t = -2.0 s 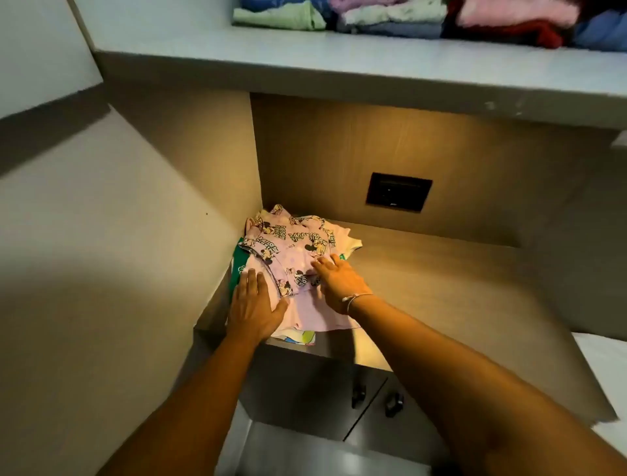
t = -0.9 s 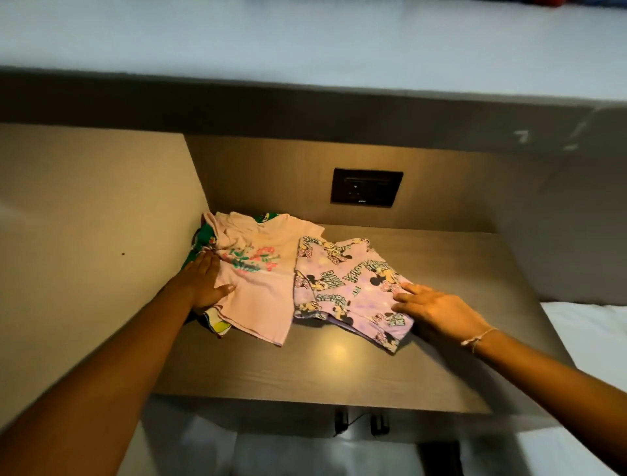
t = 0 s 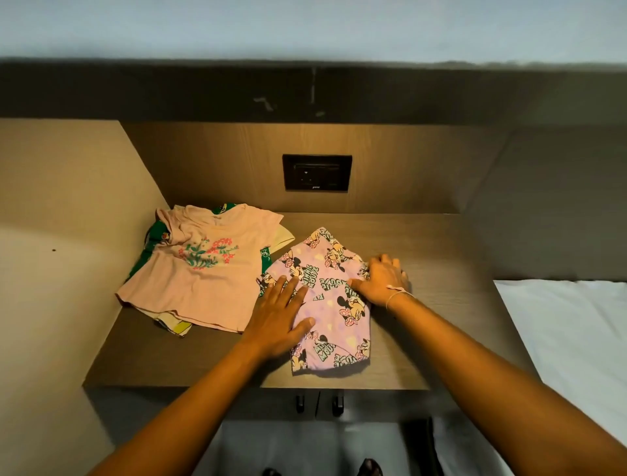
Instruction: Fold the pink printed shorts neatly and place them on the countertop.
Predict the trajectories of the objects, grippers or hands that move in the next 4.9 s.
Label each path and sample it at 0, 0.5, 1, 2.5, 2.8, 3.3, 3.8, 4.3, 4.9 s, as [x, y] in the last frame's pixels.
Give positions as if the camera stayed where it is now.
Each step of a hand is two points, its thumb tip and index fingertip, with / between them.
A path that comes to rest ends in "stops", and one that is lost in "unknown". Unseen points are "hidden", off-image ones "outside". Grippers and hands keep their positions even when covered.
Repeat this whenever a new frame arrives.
pink Minnie Mouse print shorts: [325, 299] [338, 298] [364, 295] [355, 320] [354, 315] [362, 327] [362, 341] [358, 334] [362, 326]
left hand: [314, 317]/[305, 283] [321, 310]/[314, 278] [334, 303]/[334, 269] [326, 297]/[315, 274] [339, 326]/[329, 287] [346, 337]/[348, 315] [326, 395]/[334, 373] [337, 306]/[324, 289] [348, 330]/[335, 292]
right hand: [347, 279]/[366, 267] [374, 304]/[375, 297] [402, 297]/[410, 302] [364, 288]/[363, 266] [367, 301]/[367, 274] [390, 345]/[398, 344] [393, 400]/[386, 381] [383, 316]/[386, 306] [377, 321]/[387, 294]

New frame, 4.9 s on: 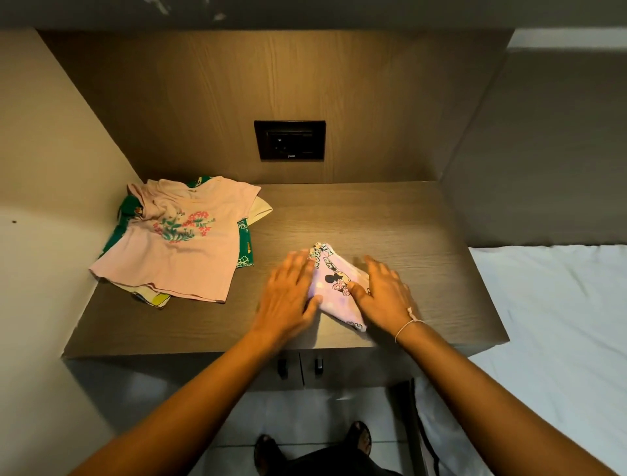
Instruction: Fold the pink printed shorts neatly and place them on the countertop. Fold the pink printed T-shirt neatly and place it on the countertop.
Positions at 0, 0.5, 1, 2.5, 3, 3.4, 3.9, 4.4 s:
pink Minnie Mouse print shorts: [335, 287] [349, 292] [475, 285] hidden hidden hidden hidden [451, 282]
pink floral print T-shirt: [180, 238] [180, 238] [180, 238] [176, 242] [168, 222] [162, 213] [122, 200] [238, 214]
left hand: [323, 292]/[310, 257] [332, 288]/[322, 275] [447, 286]/[430, 269] [168, 310]/[162, 298] [148, 263]/[140, 253] [130, 244]/[124, 237] [38, 192]/[34, 187] [114, 150]/[118, 152]
right hand: [351, 283]/[362, 258] [347, 295]/[355, 288] [465, 291]/[477, 288] [237, 237]/[232, 224] [214, 219]/[209, 210] [206, 206]/[206, 201] [159, 159]/[176, 142] [309, 131]/[297, 122]

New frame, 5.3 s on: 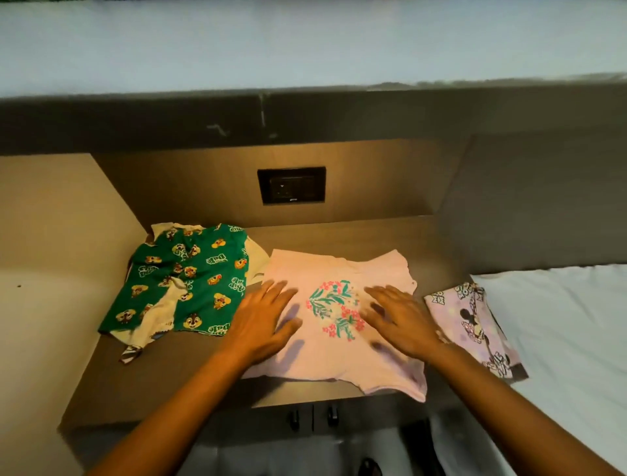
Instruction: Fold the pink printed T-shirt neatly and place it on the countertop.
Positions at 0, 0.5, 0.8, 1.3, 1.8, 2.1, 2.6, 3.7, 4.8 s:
pink floral print T-shirt: [333, 319] [326, 309] [330, 304] [332, 345] [334, 331] [334, 330] [334, 329] [328, 342] [327, 309]
left hand: [300, 315]/[296, 288] [303, 302]/[290, 272] [276, 406]/[275, 355] [253, 398]/[257, 394] [273, 297]/[269, 298] [314, 325]/[303, 288] [289, 310]/[285, 287] [315, 350]/[287, 319] [318, 396]/[331, 358]
right hand: [361, 311]/[365, 286] [346, 294]/[351, 266] [379, 395]/[374, 352] [411, 398]/[397, 393] [393, 299]/[391, 294] [357, 323]/[358, 296] [382, 312]/[376, 286] [363, 353]/[347, 322] [359, 403]/[344, 354]

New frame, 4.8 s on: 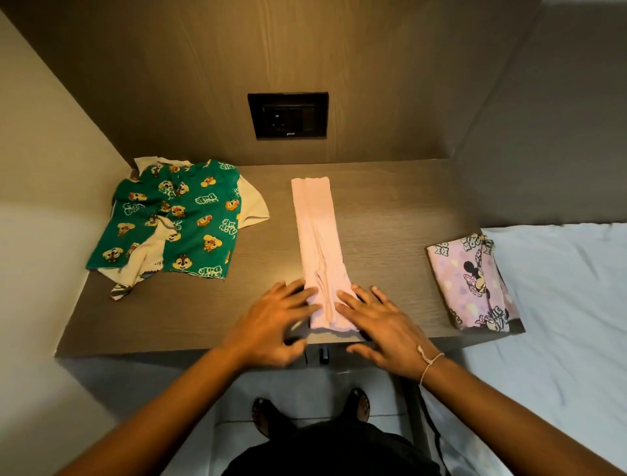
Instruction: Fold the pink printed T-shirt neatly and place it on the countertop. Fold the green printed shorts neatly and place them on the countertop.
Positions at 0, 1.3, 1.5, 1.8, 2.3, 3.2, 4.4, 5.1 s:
pink floral print T-shirt: [321, 255] [308, 257] [307, 258] [310, 256] [314, 246] [478, 277] stops
green chipmunk print shorts: [173, 218] [173, 218] [173, 218] [173, 218] [173, 218] [173, 218] [168, 238] [142, 186]
left hand: [308, 339]/[323, 305] [308, 270]/[293, 226] [305, 271]/[290, 230] [293, 255]/[272, 245] [305, 248]/[298, 238] [478, 314]/[458, 250] [157, 301]/[155, 295] [22, 220]/[25, 215]
right hand: [348, 348]/[337, 301] [318, 254]/[318, 221] [318, 257]/[318, 224] [330, 246]/[343, 238] [322, 246]/[334, 236] [481, 283]/[483, 250] [225, 215]/[208, 206] [205, 125]/[199, 126]

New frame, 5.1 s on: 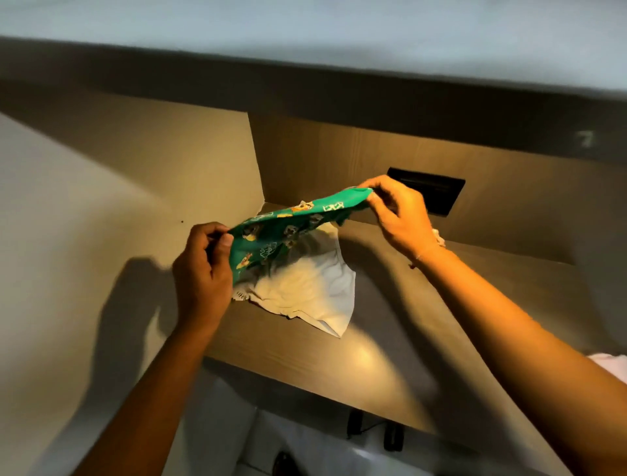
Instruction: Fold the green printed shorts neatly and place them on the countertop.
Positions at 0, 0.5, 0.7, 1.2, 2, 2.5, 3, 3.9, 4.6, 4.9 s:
green chipmunk print shorts: [289, 224] [438, 204] [444, 291] [426, 329] [444, 348] [453, 353] [449, 339] [454, 334] [423, 329] [422, 344]
left hand: [224, 235]/[225, 232] [371, 153]/[365, 157] [374, 293]/[376, 286] [427, 287]/[428, 262] [361, 414]/[377, 368] [330, 364]/[353, 369] [420, 260]/[415, 266] [449, 317]/[445, 285] [395, 426]/[403, 387] [392, 424]/[396, 406]
right hand: [369, 192]/[362, 191] [554, 202]/[544, 193] [529, 357]/[524, 345] [469, 337]/[482, 315] [467, 449]/[472, 405] [498, 456]/[484, 444] [524, 362]/[524, 364] [475, 391]/[491, 356] [423, 439]/[420, 391] [441, 449]/[428, 417]

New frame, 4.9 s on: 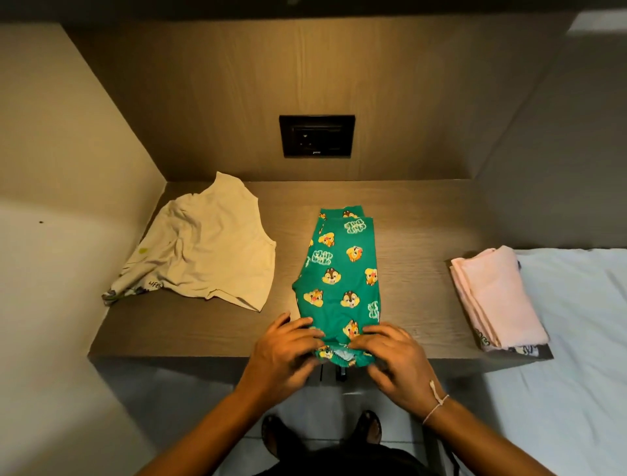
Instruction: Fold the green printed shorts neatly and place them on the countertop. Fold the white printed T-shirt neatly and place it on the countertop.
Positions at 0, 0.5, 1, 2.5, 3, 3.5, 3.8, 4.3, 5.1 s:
green chipmunk print shorts: [339, 283] [339, 295] [338, 287] [376, 276] [514, 292] [500, 295] [492, 284] stops
white printed T-shirt: [203, 247] [203, 247] [203, 247] [203, 247] [203, 247] [203, 247] [203, 247] [213, 267] [272, 252]
left hand: [322, 361]/[324, 344] [317, 251]/[310, 271] [336, 279]/[321, 245] [362, 272]/[361, 240] [492, 289]/[468, 240] [495, 323]/[480, 259] [389, 268]/[373, 230] [242, 332]/[237, 305] [241, 291]/[230, 272]
right hand: [367, 368]/[351, 344] [349, 258]/[346, 251] [349, 270]/[347, 241] [394, 272]/[393, 250] [528, 285]/[536, 267] [503, 287]/[512, 258] [457, 257]/[468, 220] [257, 245]/[234, 218] [326, 310]/[318, 289]

